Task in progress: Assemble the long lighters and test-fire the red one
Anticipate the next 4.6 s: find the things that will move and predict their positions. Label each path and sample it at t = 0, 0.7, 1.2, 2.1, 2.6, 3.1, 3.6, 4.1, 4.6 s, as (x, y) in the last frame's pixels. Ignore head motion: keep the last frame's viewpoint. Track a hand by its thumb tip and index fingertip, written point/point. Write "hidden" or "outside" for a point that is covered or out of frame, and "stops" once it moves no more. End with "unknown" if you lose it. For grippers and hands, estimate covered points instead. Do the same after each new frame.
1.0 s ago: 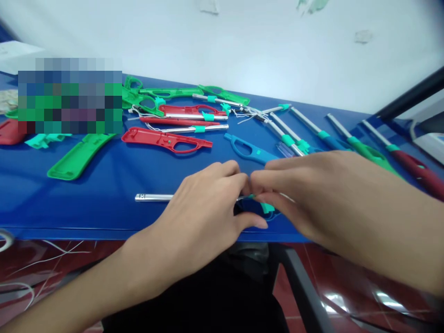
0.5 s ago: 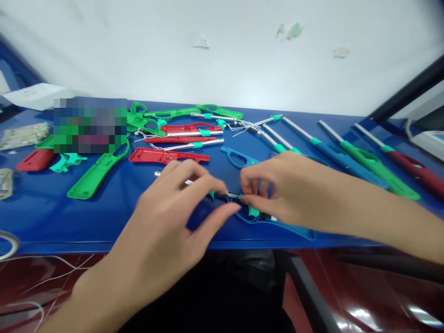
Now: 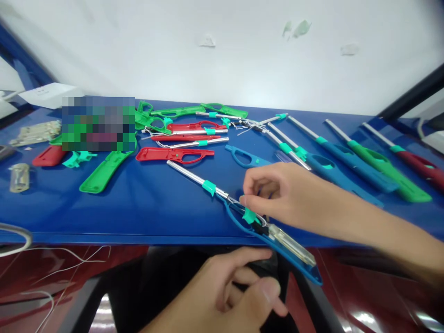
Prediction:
open blue long lighter with metal nozzle: (243, 214) (245, 228) (246, 229) (245, 228) (245, 227) stops
teal plastic trigger: (249, 216) (250, 237) (253, 236) (253, 236) (253, 236) (254, 236) (255, 232) (253, 232) (252, 228)
small black piezo igniter: (260, 228) (262, 248) (264, 249) (263, 249) (262, 249) (263, 248) (264, 244) (263, 244) (263, 241)
right hand: (244, 204)/(255, 211) (247, 217)/(263, 234) (252, 216)/(267, 228) (245, 215)/(265, 240) (252, 214)/(268, 235) (255, 215)/(273, 234) (254, 213)/(273, 232) (251, 210)/(272, 233) (245, 212)/(266, 226)

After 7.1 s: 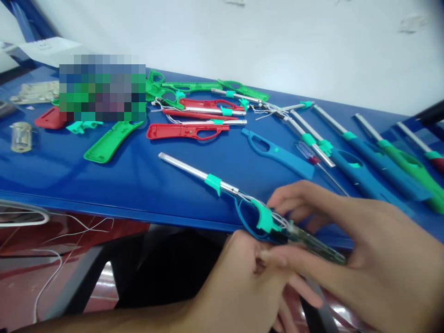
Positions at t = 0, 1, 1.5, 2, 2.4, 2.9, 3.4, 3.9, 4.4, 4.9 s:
open blue long lighter with metal nozzle: (257, 212) (256, 192) (252, 192) (250, 193) (250, 193) (250, 194) (251, 195) (266, 198) stops
teal plastic trigger: (265, 219) (268, 199) (270, 201) (265, 196) (267, 197) (266, 198) (269, 199) (277, 201) (279, 197) (276, 196)
small black piezo igniter: (279, 236) hidden hidden hidden hidden hidden hidden (292, 206) stops
left hand: (313, 255)/(309, 285) (268, 215)/(261, 191) (268, 216)/(257, 192) (265, 215)/(257, 192) (266, 211)/(254, 193) (266, 210)/(255, 193) (265, 214)/(251, 200) (254, 185)/(269, 197) (260, 181)/(270, 191) (259, 179)/(267, 189)
right hand: (259, 237)/(272, 210) (278, 186)/(260, 191) (282, 182)/(267, 199) (274, 187)/(270, 197) (280, 189)/(272, 203) (272, 190)/(275, 205) (277, 189)/(270, 200) (302, 211)/(299, 199) (303, 211)/(301, 200) (300, 206)/(294, 202)

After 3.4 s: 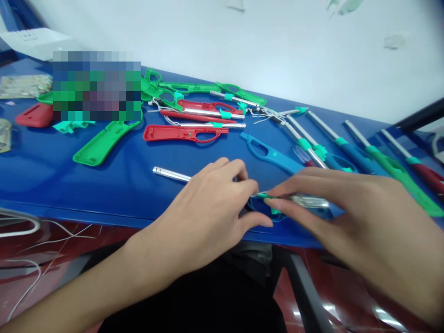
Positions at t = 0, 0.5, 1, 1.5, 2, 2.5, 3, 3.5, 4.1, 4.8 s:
open blue long lighter with metal nozzle: (253, 200) (268, 203) (267, 202) (265, 201) (265, 202) (267, 202) (266, 202) (266, 204) stops
teal plastic trigger: (271, 204) (278, 206) (281, 202) (278, 201) (280, 202) (280, 201) (279, 202) (278, 202) (279, 206) (280, 202)
left hand: (266, 219)/(252, 204) (256, 190)/(270, 202) (261, 186)/(272, 196) (261, 184)/(268, 194) (259, 182)/(270, 194) (259, 181)/(271, 194) (259, 181)/(272, 193) (267, 193)/(281, 195) (260, 186)/(275, 204) (246, 181)/(281, 196)
right hand: (281, 195)/(271, 205) (303, 216)/(300, 204) (303, 216)/(302, 205) (301, 211)/(295, 207) (297, 214)/(294, 210) (296, 213)/(289, 209) (298, 206)/(290, 209) (295, 204)/(290, 208) (296, 207)/(289, 210) (291, 213)/(288, 208)

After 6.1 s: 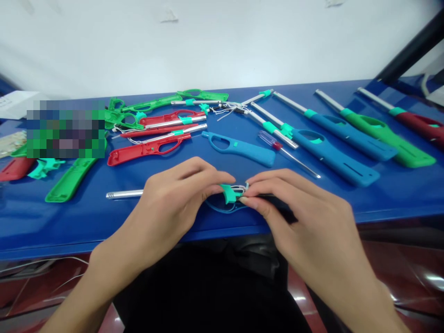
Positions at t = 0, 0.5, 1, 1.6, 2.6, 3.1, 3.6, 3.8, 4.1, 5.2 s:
open blue long lighter with metal nozzle: (221, 198) (221, 198) (222, 198) (219, 208) (225, 209) (223, 207) (223, 204) (222, 203) (218, 198) (213, 200)
teal plastic trigger: (230, 193) (231, 197) (232, 198) (230, 207) (231, 206) (229, 205) (211, 198) (206, 204) (199, 202) (199, 196)
small black piezo igniter: hidden hidden hidden (245, 208) (248, 208) (246, 206) (240, 208) (240, 207) (236, 203) (233, 208)
left hand: (211, 181)/(232, 184) (227, 202)/(235, 193) (225, 202)/(232, 192) (208, 201)/(231, 199) (220, 191)/(231, 205) (223, 196)/(230, 201) (203, 198)/(213, 196) (210, 210)/(208, 200) (197, 207)/(197, 198) (201, 200)/(199, 195)
right hand: (250, 193)/(246, 201) (252, 193)/(245, 201) (251, 194)/(243, 200) (251, 212)/(238, 195) (242, 208)/(237, 192) (244, 208)/(238, 194) (248, 203)/(240, 193) (257, 196)/(239, 194) (249, 213)/(232, 200) (227, 220)/(227, 213)

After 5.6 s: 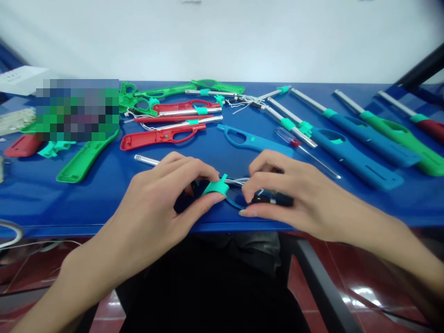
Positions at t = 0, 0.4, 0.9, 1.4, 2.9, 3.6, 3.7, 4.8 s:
open blue long lighter with metal nozzle: (232, 191) (233, 188) (232, 183) stops
teal plastic trigger: (218, 187) (216, 186) (210, 182) (229, 173) (228, 164) (245, 179) (245, 180) (251, 175)
small black piezo igniter: (253, 200) (255, 193) (257, 185) (260, 176) (260, 168) (261, 184) (261, 184) (268, 182)
left hand: (218, 190)/(217, 186) (217, 190)/(219, 185) (200, 179)/(209, 179) (209, 169)/(231, 166) (210, 161)/(224, 159) (205, 168)/(243, 168) (211, 169)/(245, 167) (252, 185)/(255, 165)
right hand: (243, 213)/(251, 205) (238, 222)/(232, 185) (280, 200)/(276, 190) (269, 179)/(264, 180) (271, 170)/(262, 171) (275, 188)/(263, 175) (273, 186)/(262, 178) (281, 181)/(276, 186)

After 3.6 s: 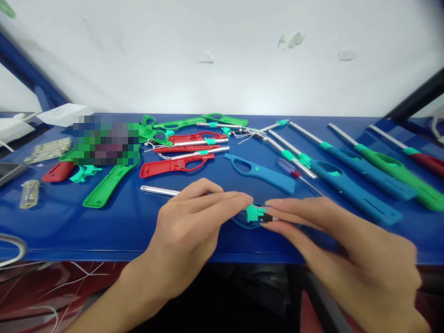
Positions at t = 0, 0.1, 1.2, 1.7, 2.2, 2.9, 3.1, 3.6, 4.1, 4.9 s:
open blue long lighter with metal nozzle: (239, 216) (239, 216) (239, 216) (239, 216) (239, 216) (239, 216) (239, 216) (243, 222) (248, 215) (239, 221)
teal plastic trigger: (253, 213) (254, 214) (258, 209) (257, 213) (259, 209) (261, 222) (262, 222) (261, 220) (265, 231) (255, 209)
small black piezo igniter: (268, 217) (267, 217) (274, 216) (273, 219) (275, 216) (275, 225) (275, 225) (276, 221) (275, 226) (272, 211)
left hand: (218, 200)/(251, 203) (222, 201)/(253, 202) (260, 218)/(262, 201) (252, 213)/(266, 204) (254, 215)/(267, 199) (252, 218)/(277, 210) (253, 216)/(285, 212) (260, 227)/(269, 210) (255, 231)/(266, 218) (234, 217)/(246, 185)
right hand: (280, 221)/(269, 210) (278, 220)/(268, 212) (285, 216)/(281, 221) (286, 219)/(277, 226) (286, 217)/(282, 227) (291, 225)/(274, 228) (288, 226)/(270, 228) (280, 218)/(275, 220) (288, 224)/(277, 231) (279, 208)/(266, 206)

